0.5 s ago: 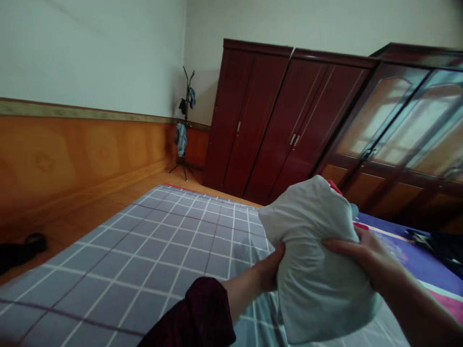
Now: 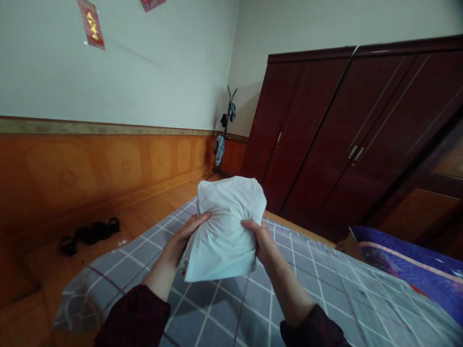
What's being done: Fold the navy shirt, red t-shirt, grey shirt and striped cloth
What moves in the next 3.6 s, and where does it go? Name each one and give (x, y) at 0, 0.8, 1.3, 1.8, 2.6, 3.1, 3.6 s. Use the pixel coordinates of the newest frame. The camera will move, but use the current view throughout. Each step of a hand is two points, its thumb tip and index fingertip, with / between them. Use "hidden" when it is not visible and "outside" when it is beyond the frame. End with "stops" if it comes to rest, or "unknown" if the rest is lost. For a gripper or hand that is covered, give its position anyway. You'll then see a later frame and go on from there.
light grey shirt: (226, 229) (210, 245) (210, 246) (212, 244) (211, 247) (212, 257) (203, 242)
red t-shirt: (184, 274) (242, 221) stops
left hand: (212, 215)/(217, 210) (196, 220)/(194, 218) (213, 211)/(213, 204) (214, 212)/(216, 211) (212, 211)/(214, 210) (226, 225)/(229, 225) (239, 250)/(244, 250)
right hand: (243, 224)/(242, 218) (227, 249)/(226, 243) (235, 241)/(235, 237) (236, 242)/(232, 240) (235, 245)/(232, 240) (239, 241)/(239, 235) (244, 238)/(239, 236)

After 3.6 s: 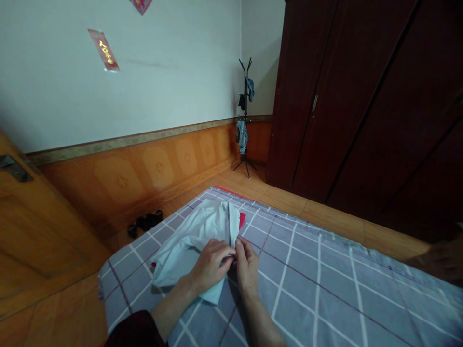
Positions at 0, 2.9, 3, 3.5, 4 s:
light grey shirt: (197, 243) (227, 289) (227, 286) (225, 272) (223, 269)
red t-shirt: (242, 221) (242, 221) (242, 221) (242, 221) (200, 240)
left hand: (230, 257)/(236, 257) (219, 217)/(224, 219) (226, 228)/(228, 232) (216, 218)/(224, 216) (229, 214)/(233, 212)

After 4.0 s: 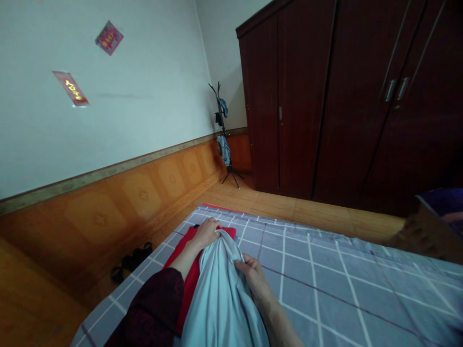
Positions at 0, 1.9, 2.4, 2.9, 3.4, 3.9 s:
light grey shirt: (219, 297) (190, 333) (201, 321) (207, 313) (212, 308) (214, 294)
red t-shirt: (190, 270) (163, 245) (204, 275) (233, 295) (253, 310) (245, 286)
navy shirt: hidden (215, 269) (215, 269) (215, 269) (215, 269) (226, 228)
left hand: (218, 233)/(222, 230) (160, 224)/(162, 223) unknown
right hand: (233, 261)/(232, 263) (246, 248)/(238, 252) (242, 253)/(238, 253) (242, 255)/(238, 256) (237, 256)/(236, 257) (235, 255)/(234, 257)

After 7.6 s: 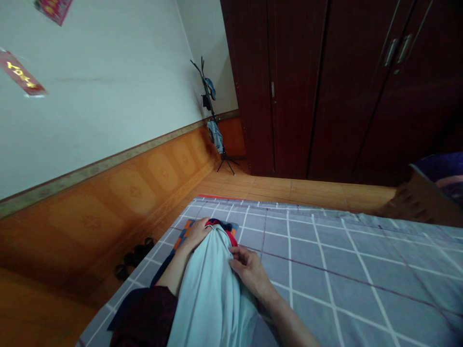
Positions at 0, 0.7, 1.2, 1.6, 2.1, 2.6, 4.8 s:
light grey shirt: (211, 289) (209, 290) (209, 289) (210, 289) (210, 290) (214, 294) (188, 326)
red t-shirt: (230, 239) (231, 240) (232, 239) (232, 239) (232, 241) (234, 242) (241, 312)
navy shirt: (219, 224) (221, 224) (222, 224) (222, 224) (221, 226) (224, 231) (198, 212)
orange and blue striped cloth: (232, 229) (232, 229) (232, 229) (232, 229) (232, 229) (224, 224) (230, 248)
left hand: (209, 226)/(213, 221) (208, 227)/(213, 222) (207, 228)/(213, 225) (206, 228)/(213, 218) (204, 229)/(210, 224) (203, 236)/(213, 232) (174, 206)/(188, 194)
right hand: (230, 261)/(227, 252) (230, 262)/(227, 255) (230, 263)/(227, 256) (230, 263)/(228, 256) (231, 262)/(227, 255) (232, 260)/(229, 255) (227, 270)/(226, 266)

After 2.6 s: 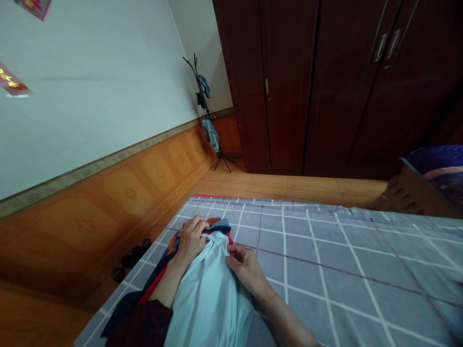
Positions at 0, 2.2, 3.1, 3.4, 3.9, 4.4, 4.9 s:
light grey shirt: (210, 294) (182, 327) (196, 282) (200, 288) (201, 290) stops
red t-shirt: (229, 240) (236, 310) (223, 281) (225, 285) stops
navy shirt: (219, 229) (191, 211) (212, 226) (214, 228) stops
orange and blue striped cloth: (219, 223) (224, 247) (227, 252) (229, 248) stops
left hand: (198, 235)/(208, 231) (166, 206)/(181, 193) (201, 231)/(209, 227) (204, 231)/(210, 224) (205, 230)/(209, 226) stops
right hand: (227, 259)/(224, 253) (222, 269)/(221, 265) (223, 295)/(212, 292) unknown

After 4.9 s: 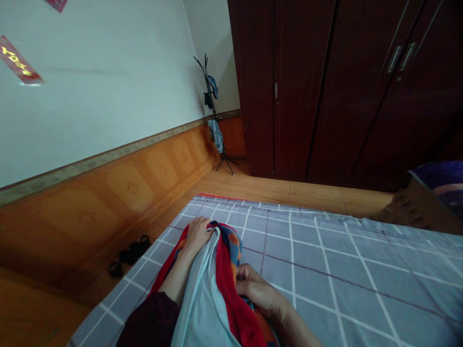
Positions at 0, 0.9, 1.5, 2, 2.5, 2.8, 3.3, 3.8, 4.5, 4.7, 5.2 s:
light grey shirt: (203, 294) (201, 301) (200, 304) (201, 306) (204, 320) (206, 326) (207, 335) (205, 334) (206, 333) (205, 333) (205, 329)
red t-shirt: (230, 292) (233, 298) (235, 302) (237, 303) (243, 316) (244, 320) (248, 329) (247, 327) (247, 329) (247, 328) (246, 325)
navy shirt: (220, 230) (221, 230) (224, 236) (227, 238) (236, 262) (235, 268) (237, 277) (236, 276) (236, 276) (236, 275) (230, 266)
orange and blue striped cloth: (234, 249) (236, 251) (237, 251) (237, 247) (235, 251) (237, 260) (252, 294) (240, 270) (238, 269) (237, 268) (272, 346)
left hand: (212, 228)/(211, 228) (211, 233)/(213, 233) (210, 236)/(214, 238) (208, 235)/(214, 236) (224, 255)/(230, 265) (217, 264)/(227, 273) (220, 273)/(230, 284) (217, 271)/(230, 278) (216, 271)/(229, 279) (216, 268)/(229, 274) (218, 256)/(229, 262)
right hand: (222, 294)/(219, 292) (224, 293)/(223, 294) (225, 281)/(226, 285) (230, 260)/(228, 261) (241, 260)/(237, 236) (238, 260)/(231, 254) (232, 254)/(234, 264) (236, 251)/(236, 260) (233, 254)/(234, 260) stops

